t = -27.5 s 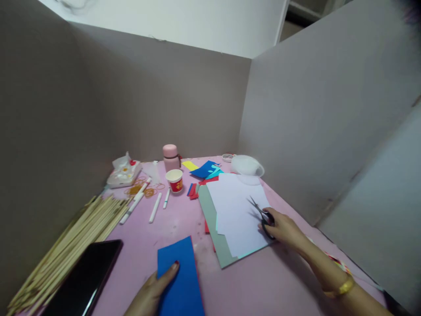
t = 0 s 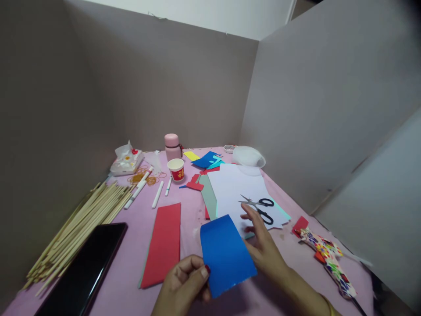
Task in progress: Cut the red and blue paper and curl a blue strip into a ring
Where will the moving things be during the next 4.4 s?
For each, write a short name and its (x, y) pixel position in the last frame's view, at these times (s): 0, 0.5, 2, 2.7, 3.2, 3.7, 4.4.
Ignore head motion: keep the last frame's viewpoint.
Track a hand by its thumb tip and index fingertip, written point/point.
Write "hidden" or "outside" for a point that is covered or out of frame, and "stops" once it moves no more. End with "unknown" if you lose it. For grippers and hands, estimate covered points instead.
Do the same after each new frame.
blue paper strip: (226, 255) (215, 254) (214, 251) (214, 252) (216, 252) (217, 248) (218, 248)
left hand: (211, 261)/(207, 280) (201, 257)/(198, 272) (199, 255)/(199, 262) (201, 256)/(199, 264) (203, 257)/(202, 262) (209, 265)/(206, 250) (207, 256)/(205, 244)
right hand: (238, 235)/(240, 209) (228, 243)/(228, 245) (233, 252)/(235, 238) (231, 251)/(228, 242) (231, 252)/(232, 251) (232, 251)/(232, 248) (231, 256)/(234, 251)

